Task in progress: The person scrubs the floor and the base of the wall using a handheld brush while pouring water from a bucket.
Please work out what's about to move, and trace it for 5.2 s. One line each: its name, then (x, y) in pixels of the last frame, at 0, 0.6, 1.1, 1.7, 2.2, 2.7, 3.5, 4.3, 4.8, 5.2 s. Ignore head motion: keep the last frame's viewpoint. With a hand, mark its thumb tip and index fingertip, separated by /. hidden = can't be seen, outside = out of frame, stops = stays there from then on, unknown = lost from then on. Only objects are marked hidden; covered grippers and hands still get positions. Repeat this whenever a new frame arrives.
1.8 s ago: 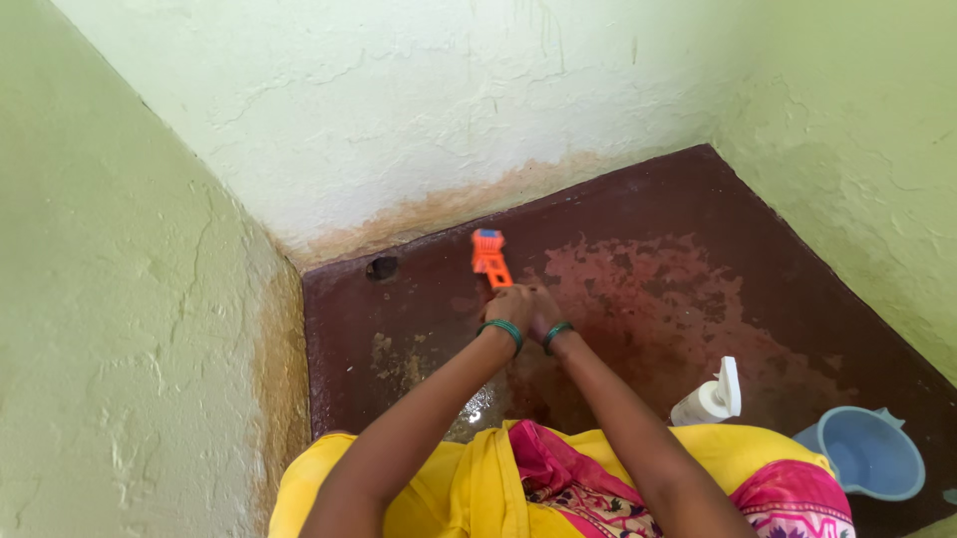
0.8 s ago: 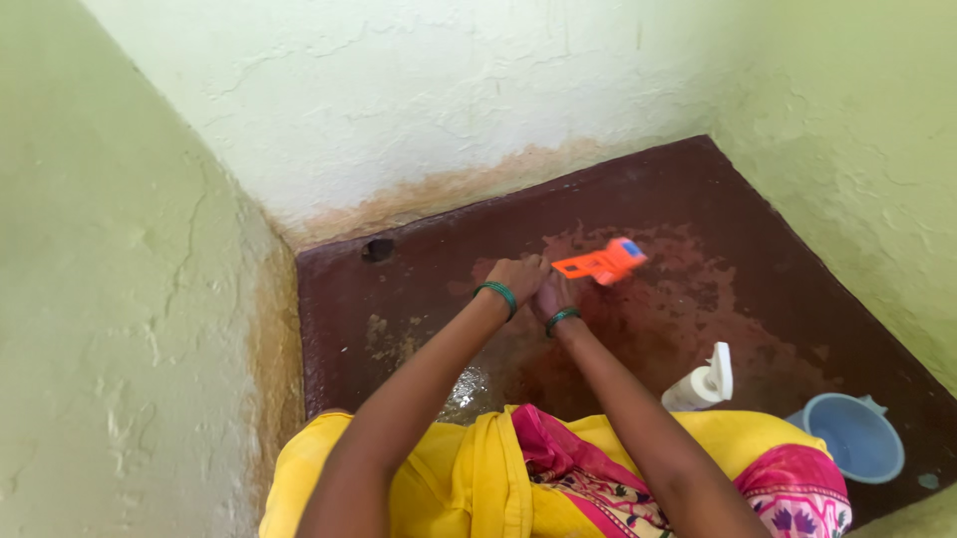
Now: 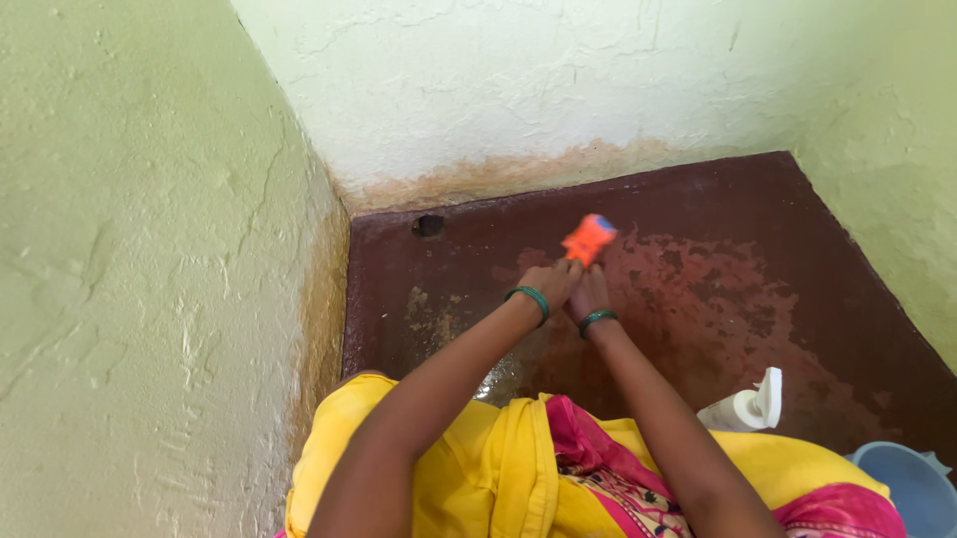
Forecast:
orange scrub brush with blue bristles: (580, 254) (700, 305) (501, 255) (593, 236) (602, 221) (446, 253) (618, 249) (428, 276) (575, 236) (475, 263)
left hand: (560, 289)/(572, 261) (622, 279)/(631, 269) (501, 298)/(491, 287) (584, 279)/(587, 258) (576, 267)/(582, 243) (479, 305)/(464, 284) (588, 283)/(590, 270) (480, 329)/(470, 295) (555, 291)/(553, 258) (467, 334)/(459, 304)
right hand: (560, 281)/(558, 271) (623, 285)/(632, 280) (502, 292)/(503, 279) (579, 278)/(576, 264) (561, 257)/(565, 249) (469, 298)/(458, 276) (570, 273)/(580, 278) (465, 322)/(456, 310) (539, 280)/(536, 266) (465, 311)/(470, 306)

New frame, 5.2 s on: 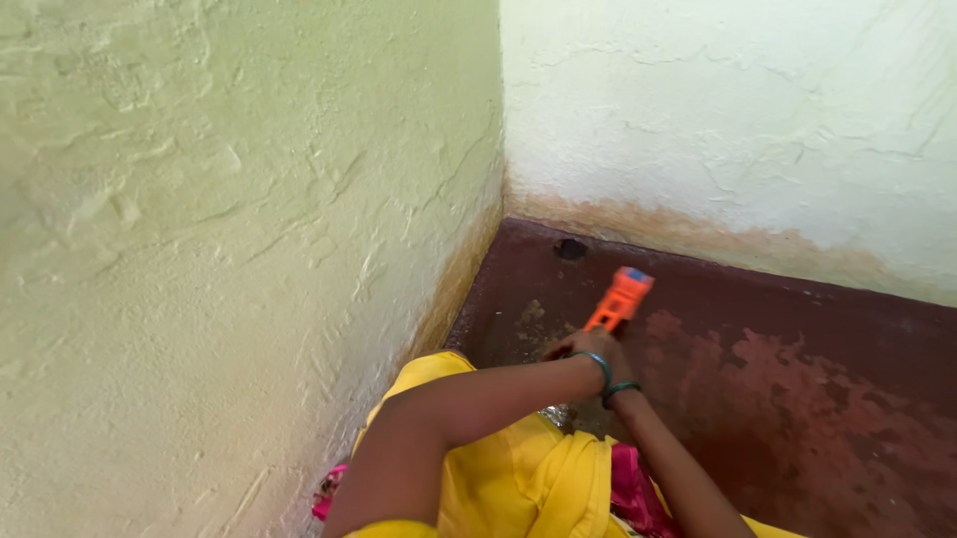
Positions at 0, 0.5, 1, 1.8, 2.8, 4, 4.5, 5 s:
orange scrub brush with blue bristles: (613, 309) (529, 272) (542, 252) (506, 290) (553, 265) (520, 246) (501, 265) (588, 305)
left hand: (579, 370)/(582, 340) (539, 354)/(543, 326) (557, 335)/(562, 302) (534, 359)/(539, 330) (575, 338)/(577, 320) (515, 292)/(514, 272) (531, 297)/(528, 280) (588, 298)/(592, 280)
right hand: (582, 348)/(586, 346) (530, 335)/(532, 330) (531, 318)/(534, 311) (515, 349)/(518, 338) (536, 322)/(538, 307) (514, 285)/(518, 265) (520, 302)/(519, 275) (579, 317)/(563, 304)

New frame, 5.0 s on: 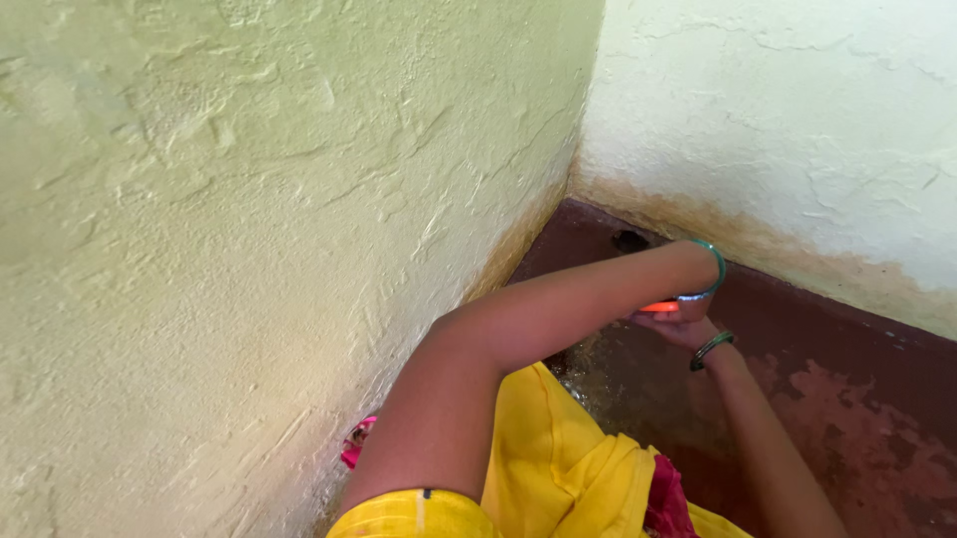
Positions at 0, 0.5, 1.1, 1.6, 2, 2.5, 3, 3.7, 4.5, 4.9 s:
orange scrub brush with blue bristles: (655, 306) (595, 269) (608, 256) (685, 341) (683, 319) (680, 297) (678, 278) (654, 313) (692, 276) (780, 339)
left hand: (660, 299)/(667, 281) (642, 301)/(643, 284) (652, 327)/(662, 288) (728, 339)/(756, 299) (708, 330)/(734, 295) (676, 308)/(693, 274) (672, 330)/(678, 305) (624, 340)/(636, 312) (676, 371)/(683, 345) (738, 427)/(763, 401)
right hand: (641, 318)/(625, 302) (634, 304)/(642, 285) (637, 303)/(644, 281) (719, 330)/(717, 317) (695, 314)/(701, 286) (677, 302)/(682, 285) (662, 324)/(673, 312) (611, 342)/(625, 322) (672, 339)/(670, 317) (746, 394)/(754, 380)

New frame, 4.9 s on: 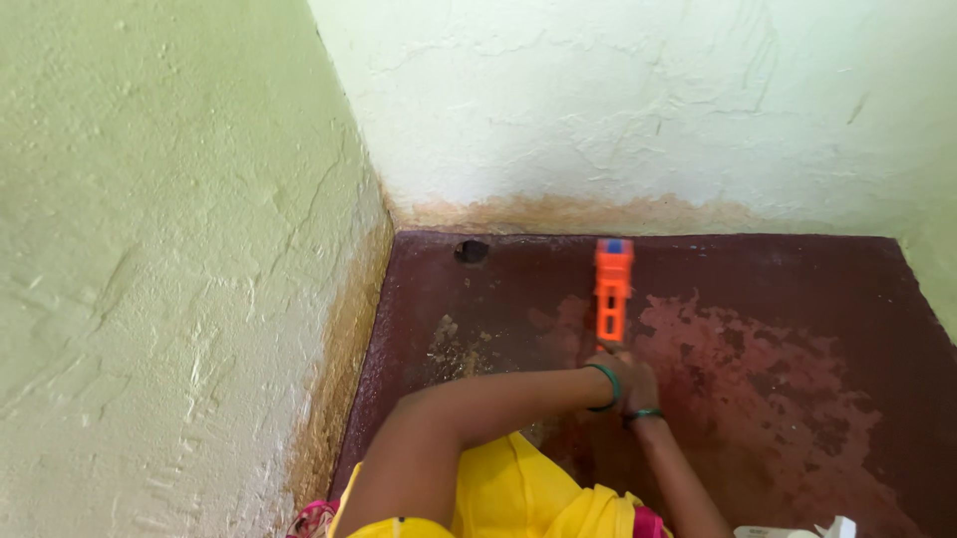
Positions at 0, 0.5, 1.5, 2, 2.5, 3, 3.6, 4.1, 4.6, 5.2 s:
orange scrub brush with blue bristles: (612, 299) (687, 335) (682, 303) (796, 340) (603, 303) (624, 303) (912, 426) (797, 351) (605, 315) (760, 302)
left hand: (610, 395)/(621, 359) (592, 396)/(606, 378) (686, 397)/(689, 369) (727, 401)/(755, 372) (572, 402)/(580, 376) (636, 413)/(645, 377) (794, 451)/(812, 419) (721, 414)/(734, 386) (619, 403)/(625, 376) (767, 388)/(776, 365)
right hand: (605, 362)/(607, 344) (616, 362)/(611, 375) (685, 359)/(677, 357) (742, 371)/(739, 364) (575, 368)/(572, 358) (632, 363)/(625, 357) (810, 412)/(815, 405) (722, 376)/(724, 362) (602, 383)/(593, 367) (751, 369)/(747, 350)

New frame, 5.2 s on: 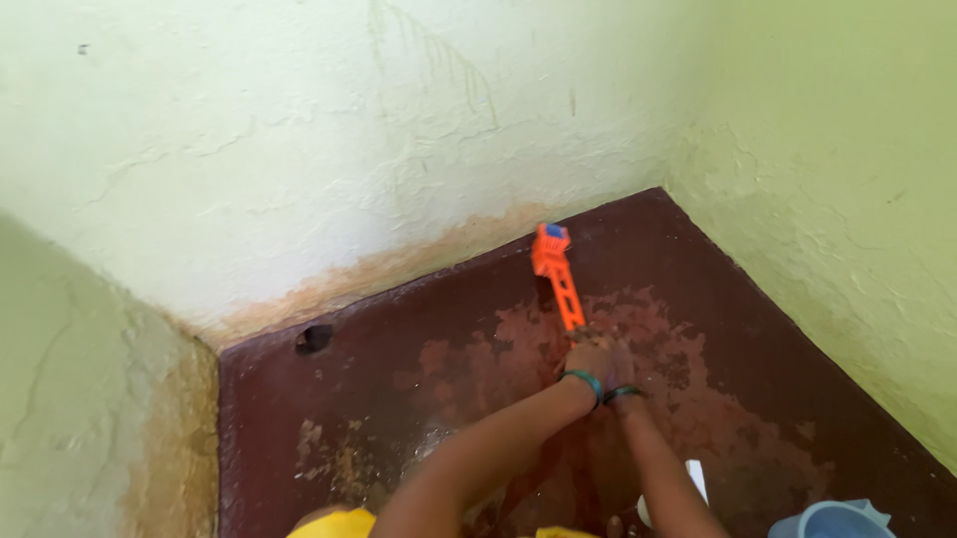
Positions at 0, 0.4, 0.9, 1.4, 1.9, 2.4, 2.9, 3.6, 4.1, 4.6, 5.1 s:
orange scrub brush with blue bristles: (564, 287) (652, 273) (594, 295) (609, 260) (637, 281) (638, 293) (654, 297) (658, 278) (647, 266) (645, 254) (588, 269)
left hand: (597, 361)/(598, 337) (628, 344)/(640, 317) (569, 355)/(572, 326) (613, 333)/(615, 298) (608, 299)/(603, 284) (628, 275)/(627, 269) (644, 279)/(650, 259) (658, 312)/(698, 272) (649, 322)/(668, 288) (647, 307)/(663, 280) (592, 316)/(609, 275)
right hand: (579, 351)/(571, 334) (631, 330)/(624, 311) (569, 335)/(571, 320) (615, 312)/(612, 299) (665, 304)/(669, 255) (682, 273)/(671, 207) (694, 300)/(699, 232) (665, 310)/(671, 305) (652, 323)/(656, 312) (645, 306)/(647, 295) (596, 309)/(605, 308)

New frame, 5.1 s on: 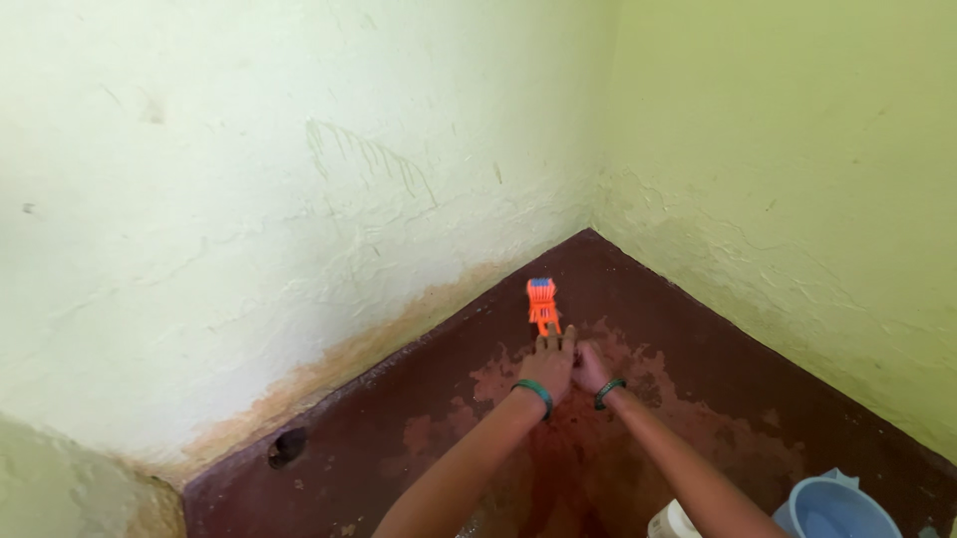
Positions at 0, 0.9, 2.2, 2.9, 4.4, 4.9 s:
orange scrub brush with blue bristles: (547, 323) (541, 335) (628, 292) (730, 382) (576, 331) (758, 398)
left hand: (561, 368)/(567, 325) (549, 389)/(549, 360) (618, 384)/(606, 346) (672, 400)/(682, 357) (617, 414)/(631, 378) (648, 408)/(677, 391)
right hand: (564, 359)/(572, 356) (551, 346)/(542, 349) (632, 308)/(622, 305) (700, 370)/(702, 366) (620, 371)/(601, 373) (674, 383)/(672, 385)

